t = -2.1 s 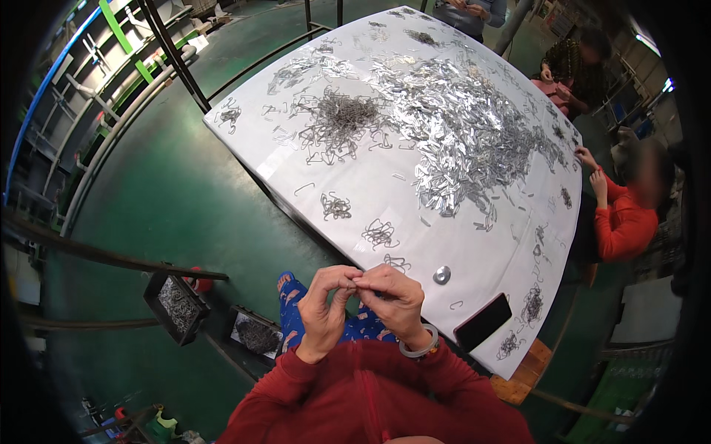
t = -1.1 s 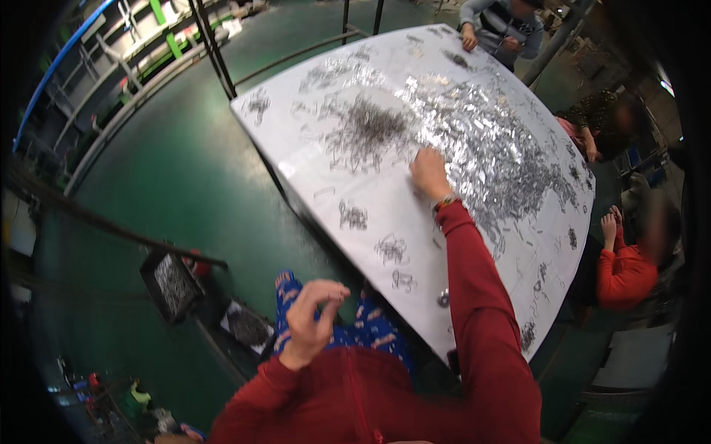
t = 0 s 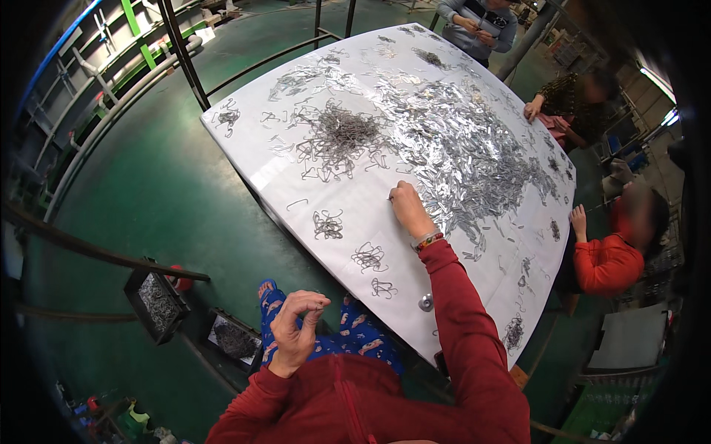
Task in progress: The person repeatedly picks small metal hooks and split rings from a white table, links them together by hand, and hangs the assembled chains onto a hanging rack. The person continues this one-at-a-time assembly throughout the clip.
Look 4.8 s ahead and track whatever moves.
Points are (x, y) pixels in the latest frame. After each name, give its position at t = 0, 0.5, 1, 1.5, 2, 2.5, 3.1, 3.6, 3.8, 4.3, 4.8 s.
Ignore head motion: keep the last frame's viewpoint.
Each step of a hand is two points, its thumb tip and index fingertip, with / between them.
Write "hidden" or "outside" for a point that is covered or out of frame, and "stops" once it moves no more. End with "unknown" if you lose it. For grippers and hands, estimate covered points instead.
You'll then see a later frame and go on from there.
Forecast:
first chain of metal hooks and flat links: (329, 305) (345, 304) (343, 303) (337, 316) (340, 332) (332, 340) (319, 342) (325, 322) (333, 310) (337, 312) (322, 310)
left hand: (322, 307)/(318, 307) (340, 304)/(342, 300) (336, 307)/(336, 302) (305, 237)/(310, 233) (361, 155)/(360, 155) (314, 194)/(310, 195) (361, 165)/(359, 164) (329, 229)/(328, 226) (321, 309)/(324, 305) (329, 309)/(332, 306) (320, 295)/(320, 288)
right hand: (396, 198)/(393, 194) (359, 266)/(355, 255) (347, 301)/(347, 288) (340, 322)/(339, 314) (346, 338)/(347, 330) (339, 344)/(340, 338) (327, 348)/(325, 339) (333, 326)/(330, 319) (336, 315)/(332, 305) (342, 320)/(342, 307) (413, 239)/(408, 232)

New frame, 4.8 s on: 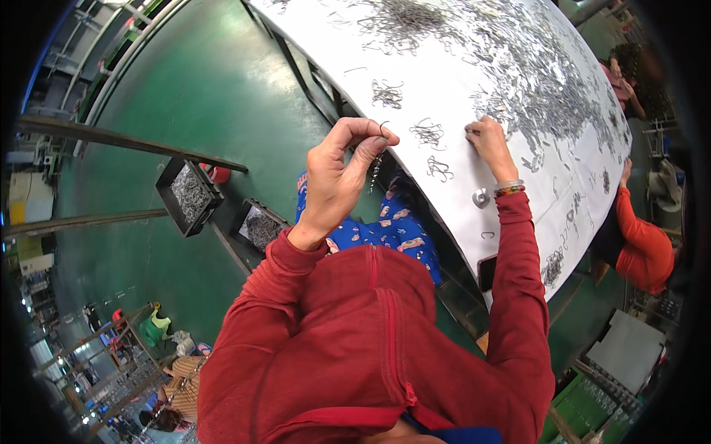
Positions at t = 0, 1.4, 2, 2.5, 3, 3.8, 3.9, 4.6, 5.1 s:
second chain of metal hooks and flat links: hidden hidden hidden hidden hidden (485, 204) (490, 198) (450, 185) (444, 178)
right hand: (472, 133)/(468, 124) (348, 108)/(346, 111) (348, 107)/(341, 107) (334, 131)/(325, 117) (325, 134)/(320, 130) (489, 208)/(494, 192) (497, 199)/(501, 183) (455, 190)/(456, 175) (443, 184)/(450, 170)

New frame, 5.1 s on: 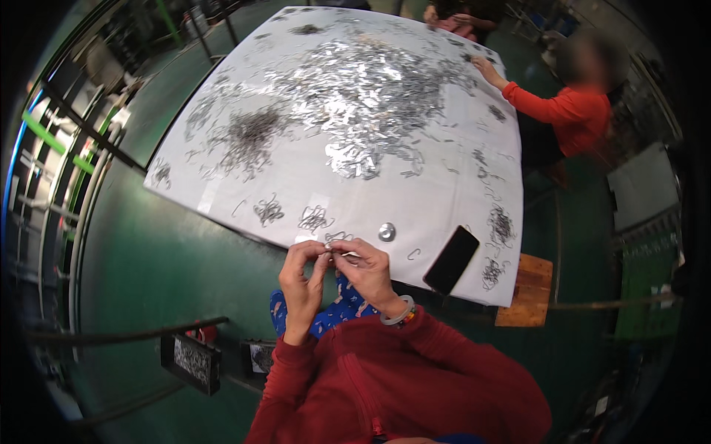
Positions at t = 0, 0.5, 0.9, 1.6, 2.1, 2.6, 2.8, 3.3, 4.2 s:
second chain of metal hooks and flat links: (330, 251) (316, 249) (316, 262) (294, 264) (303, 248) (296, 231) (302, 212) (364, 212) (347, 243)
left hand: (324, 254)/(322, 250) (313, 250)/(313, 247) (308, 264)/(309, 262) (285, 266)/(287, 262) (299, 256)/(297, 250) (293, 241)/(290, 235) (289, 231)/(274, 214) (238, 178)/(241, 176) (250, 177)/(249, 177)
right hand: (335, 255)/(331, 242) (389, 209)/(381, 200) (407, 177)/(404, 175) (313, 224)/(308, 215) (306, 243)/(300, 232) (301, 225)/(300, 215) (307, 210)/(306, 199) (376, 207)/(375, 196) (353, 240)/(350, 231)

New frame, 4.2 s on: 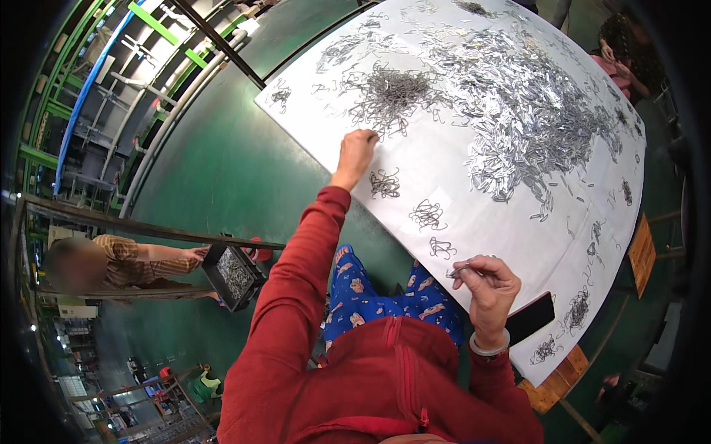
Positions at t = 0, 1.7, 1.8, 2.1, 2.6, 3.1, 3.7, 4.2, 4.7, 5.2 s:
second chain of metal hooks and flat links: (457, 272) (367, 256) (367, 252) (347, 251) (354, 260) (378, 253) (374, 253) (374, 270) (377, 283) (388, 266)
left hand: (377, 138)/(376, 138) (355, 246)/(358, 245) (352, 245)/(356, 244) (342, 248)/(345, 246) (346, 255)/(345, 252) (370, 251)/(369, 246) (365, 254)/(362, 242) (357, 121)/(356, 125) (359, 144)/(361, 144) (385, 273)/(384, 266)
right hand: (464, 272)/(467, 262) (504, 198)/(502, 192) (505, 198)/(502, 191) (530, 189)/(528, 178) (516, 198)/(513, 187) (396, 235)/(393, 218) (381, 251)/(383, 240) (379, 273)/(376, 262) (382, 282)/(379, 273) (393, 273)/(391, 262)

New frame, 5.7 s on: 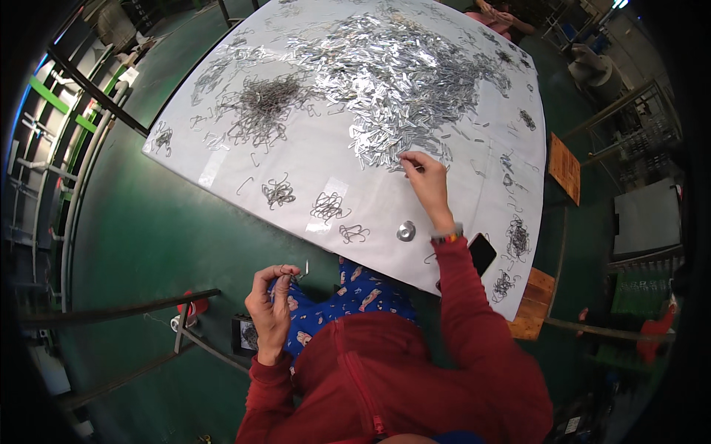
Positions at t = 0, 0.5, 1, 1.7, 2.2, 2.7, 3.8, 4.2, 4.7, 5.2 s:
left hand: (285, 274)/(285, 270) (277, 279)/(277, 272) (287, 277)/(286, 271) (251, 157)/(248, 166) (268, 219)/(266, 214) (295, 269)/(291, 266) (286, 277)/(284, 274) (294, 275)/(292, 272) (245, 193)/(245, 190) (262, 153)/(259, 151)
right hand: (401, 165)/(398, 158) (373, 184)/(366, 176) (296, 265)/(288, 253) (299, 271)/(292, 263) (303, 270)/(297, 262) (310, 270)/(301, 262) (323, 232)/(313, 223) (300, 271)/(288, 259) (297, 282)/(289, 276) (303, 289)/(295, 284)

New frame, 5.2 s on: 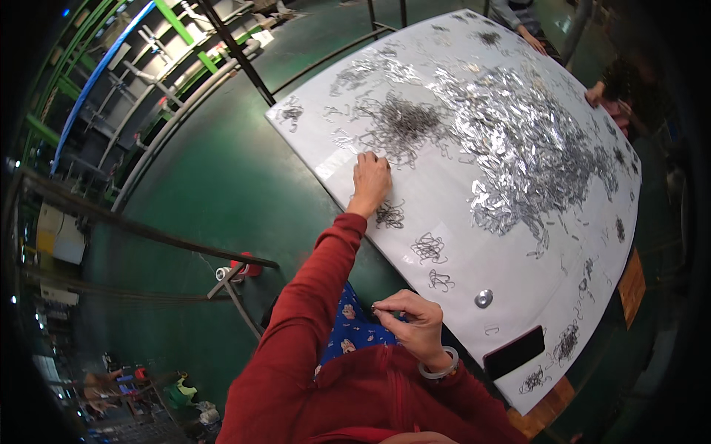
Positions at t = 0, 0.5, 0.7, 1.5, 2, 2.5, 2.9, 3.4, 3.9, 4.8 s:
second chain of metal hooks and flat links: (372, 310) (390, 309) (389, 311) (380, 296) (372, 288) (367, 289) (380, 303) (401, 289) (391, 287) (377, 284)
left hand: (386, 170)/(383, 167) (369, 247)/(371, 241) (368, 272)/(368, 268) (376, 302)/(375, 297) (370, 289)/(369, 285) (362, 284)/(363, 283) (373, 296)/(375, 292) (393, 291)/(392, 287) (381, 272)/(376, 256) (358, 156)/(361, 142)
right hand: (380, 313)/(377, 306) (394, 306)/(392, 299) (396, 307)/(395, 302) (387, 302)/(387, 294) (385, 300)/(383, 288) (526, 257)/(523, 243) (465, 253)/(464, 243) (402, 271)/(405, 258) (395, 281)/(399, 278) (383, 295)/(382, 286)

